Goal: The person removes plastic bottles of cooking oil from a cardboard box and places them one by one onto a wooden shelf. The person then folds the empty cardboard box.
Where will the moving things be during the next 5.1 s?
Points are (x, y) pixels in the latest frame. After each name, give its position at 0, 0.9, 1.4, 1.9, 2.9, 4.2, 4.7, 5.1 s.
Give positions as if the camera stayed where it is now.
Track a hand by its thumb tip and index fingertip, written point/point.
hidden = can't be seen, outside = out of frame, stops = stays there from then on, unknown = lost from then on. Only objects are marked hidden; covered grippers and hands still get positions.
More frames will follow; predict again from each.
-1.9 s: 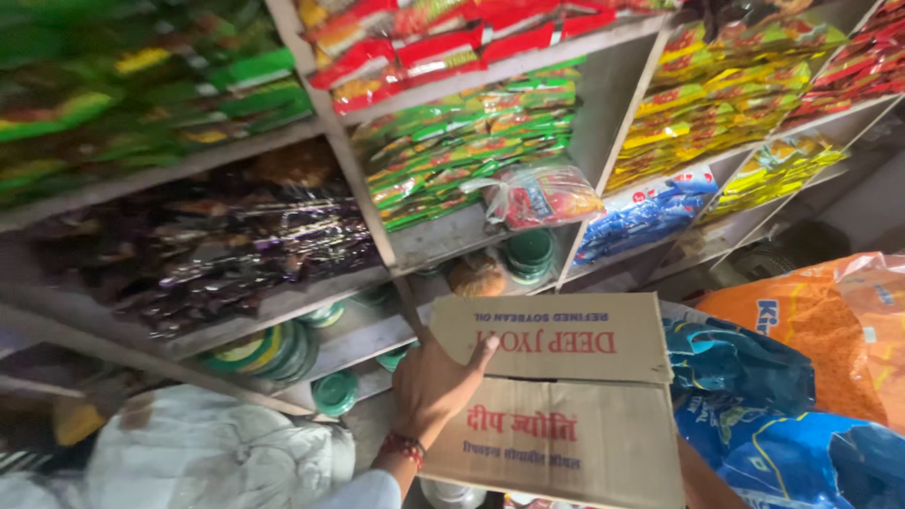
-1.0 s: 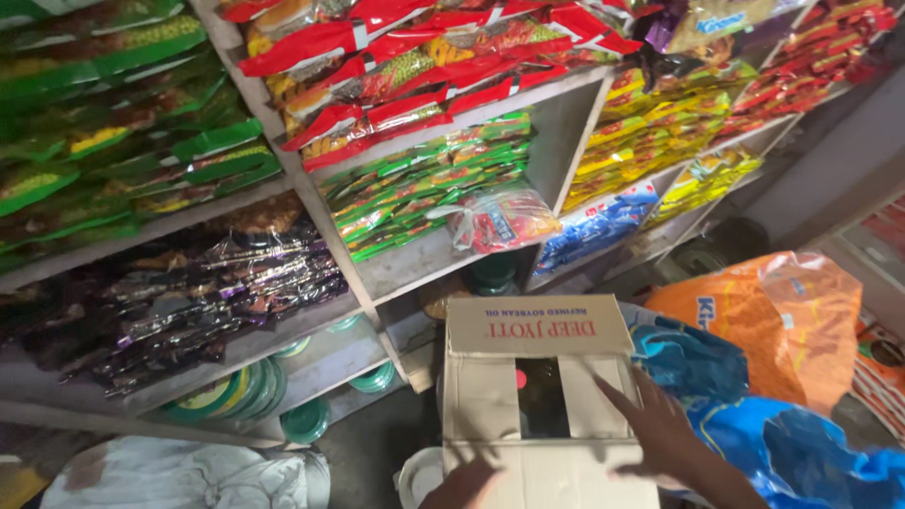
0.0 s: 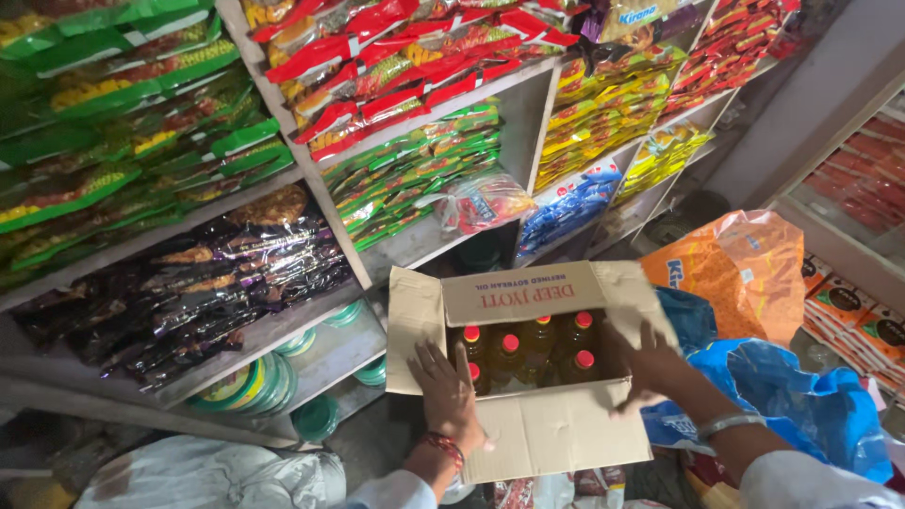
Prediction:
Deep Jyoti cardboard box: (526, 365) (527, 348) (535, 358) (540, 342) hidden hidden hidden hidden
left hand: (488, 448)/(457, 340) (481, 436)/(483, 403) (463, 365)/(468, 336) (497, 337)/(480, 288) unknown
right hand: (620, 425)/(609, 321) (628, 385)/(621, 367) (591, 360)/(580, 322) (590, 351)/(596, 346) unknown

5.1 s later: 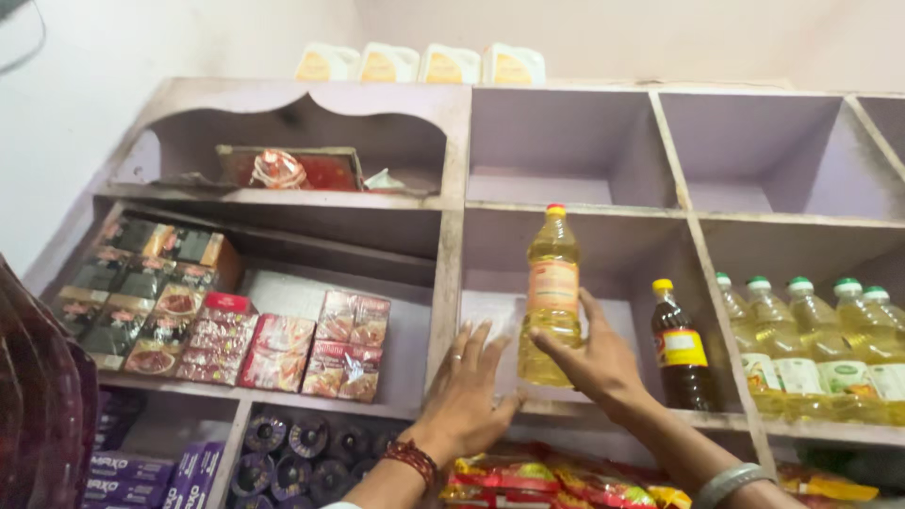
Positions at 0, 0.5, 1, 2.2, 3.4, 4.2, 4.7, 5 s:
red-capped yellow oil bottle: (552, 297) (599, 149) (510, 132) (468, 154) (481, 90) stops
left hand: (520, 396)/(503, 330) (527, 320)/(510, 266) (487, 226)/(474, 166) (473, 233)/(481, 183) (614, 320)/(617, 261) unknown
right hand: (539, 340)/(583, 293) (569, 201)/(641, 143) (493, 173)/(544, 125) (482, 220)/(489, 183) (643, 326)/(634, 275) unknown

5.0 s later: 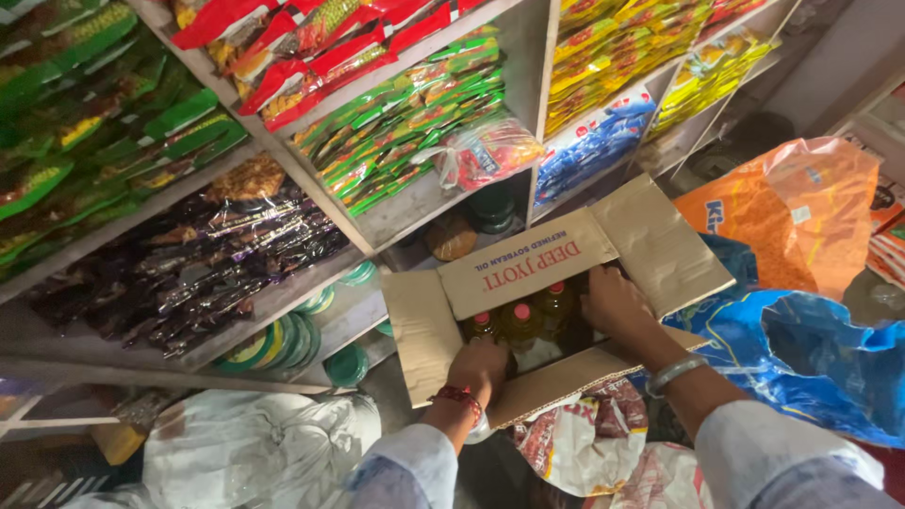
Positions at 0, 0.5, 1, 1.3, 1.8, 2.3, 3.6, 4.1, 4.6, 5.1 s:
left hand: (494, 361)/(498, 355) (520, 337)/(507, 303) unknown
right hand: (583, 300)/(598, 281) (550, 373)/(522, 293) unknown

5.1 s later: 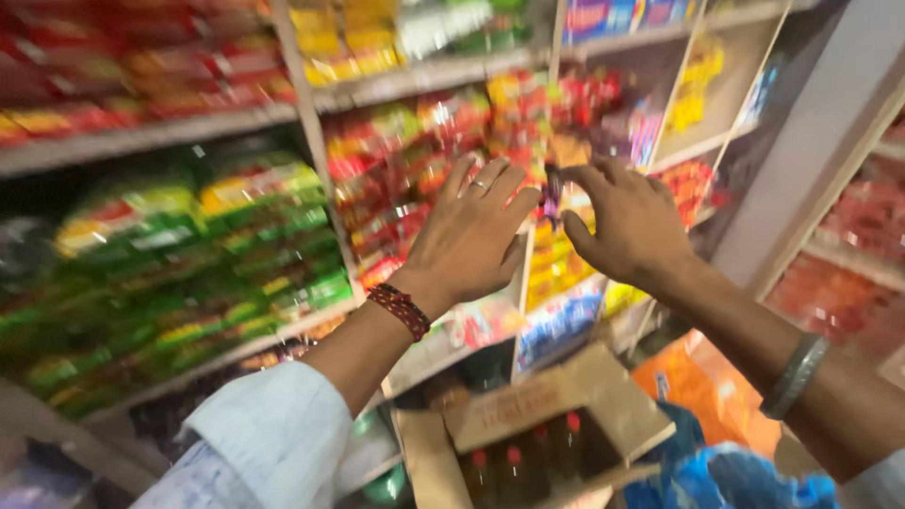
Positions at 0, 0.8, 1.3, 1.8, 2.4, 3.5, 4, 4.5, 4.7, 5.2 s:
red-capped yellow oil bottle: hidden (541, 470) (546, 403) outside hidden hidden hidden hidden hidden hidden
left hand: (516, 236)/(533, 197) (540, 470)/(537, 444) (547, 369)/(523, 359) unknown
right hand: (567, 221)/(573, 173) (583, 448)/(580, 425) (567, 447)/(534, 376) (325, 196)/(457, 23) unknown

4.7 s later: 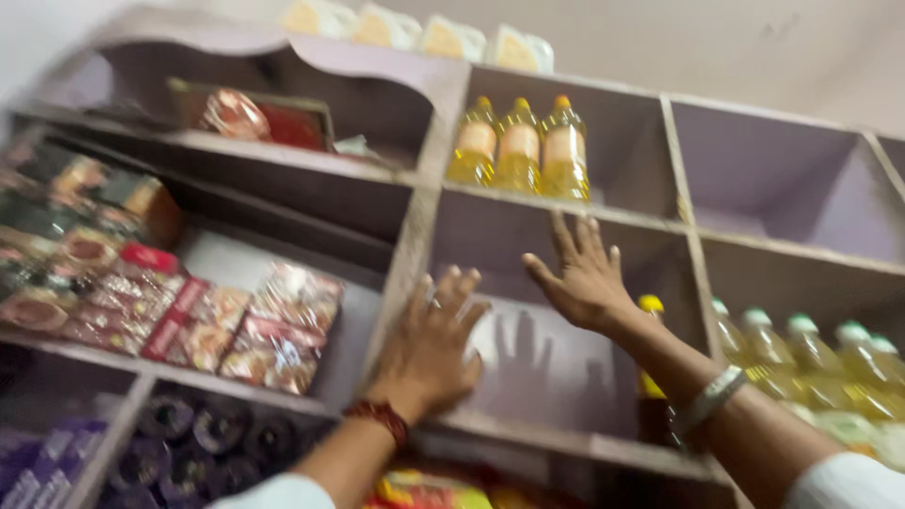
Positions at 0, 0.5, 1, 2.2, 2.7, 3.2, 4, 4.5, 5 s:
red-capped yellow oil bottle: hidden hidden hidden hidden hidden hidden (869, 412) (739, 193) (683, 94)
left hand: (478, 357)/(484, 300) outside/(768, 489) outside unknown
right hand: (526, 261)/(556, 203) outside outside unknown

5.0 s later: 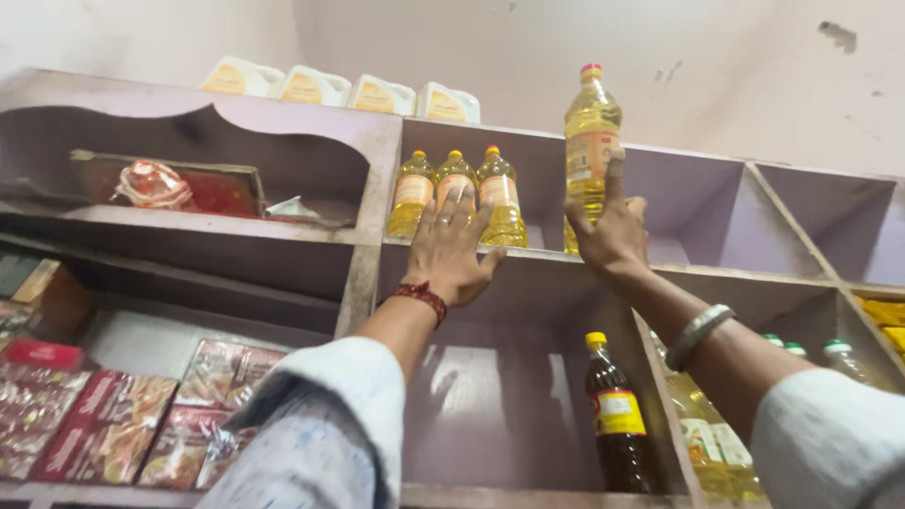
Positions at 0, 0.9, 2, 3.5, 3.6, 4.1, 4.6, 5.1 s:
red-capped yellow oil bottle: (591, 158) (525, 185) (603, 258) hidden hidden hidden hidden hidden
left hand: (504, 251)/(489, 198) (498, 245)/(493, 201) (716, 491)/(706, 359) unknown
right hand: (569, 207)/(625, 149) (517, 208)/(527, 179) (696, 439)/(714, 356) unknown

